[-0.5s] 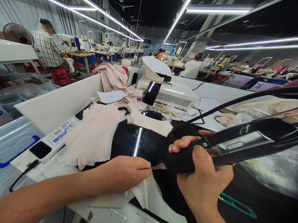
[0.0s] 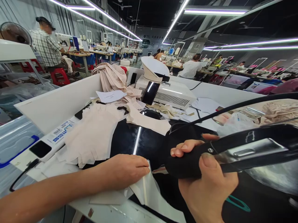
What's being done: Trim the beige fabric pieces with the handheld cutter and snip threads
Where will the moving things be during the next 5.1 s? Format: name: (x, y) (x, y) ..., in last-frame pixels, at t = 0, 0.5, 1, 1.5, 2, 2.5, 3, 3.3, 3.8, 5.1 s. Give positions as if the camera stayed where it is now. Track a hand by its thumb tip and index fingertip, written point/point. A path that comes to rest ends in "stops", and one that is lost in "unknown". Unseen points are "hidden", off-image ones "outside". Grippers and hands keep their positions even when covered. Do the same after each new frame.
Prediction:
black handheld electric cutter: (235, 151) (250, 157) (242, 156) (231, 155) (238, 163) (269, 186) (267, 190) (264, 189) (262, 183) (229, 163)
beige fabric piece: (150, 193) (148, 192) (148, 192) (148, 192) (147, 191) (142, 183) (138, 177) (137, 174) (137, 178) (144, 186)
left hand: (141, 171)/(147, 174) (145, 173)/(149, 175) (142, 180)/(145, 184) (138, 179)/(147, 184) (139, 181)/(147, 184) (145, 184)/(149, 184) (145, 185)/(145, 184) (140, 188)/(145, 184) (143, 192)/(146, 187) (153, 208)/(157, 198)
right hand: (196, 144)/(204, 137) (209, 149)/(218, 140) (204, 151)/(211, 143) (194, 149)/(202, 143) (195, 157)/(208, 148) (224, 176)/(229, 163) (219, 178)/(225, 165) (216, 177)/(222, 164) (224, 175)/(225, 161) (199, 157)/(207, 150)

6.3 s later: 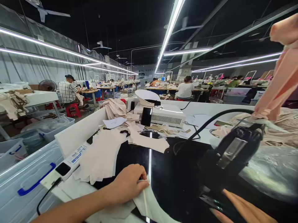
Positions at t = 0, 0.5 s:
teal thread snips: (212, 203) (220, 215)
left hand: (146, 185)/(143, 182) (155, 183)/(144, 186)

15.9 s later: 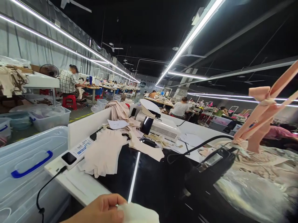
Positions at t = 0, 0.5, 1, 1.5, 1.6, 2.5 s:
beige fabric piece: (139, 214) (135, 181) (147, 148) (145, 149) (144, 148) (147, 149)
left hand: (125, 210)/(126, 216) (139, 162)/(130, 172) (140, 135)/(137, 135) (136, 140)/(133, 139) (133, 137)/(130, 136) (116, 140)/(114, 137)

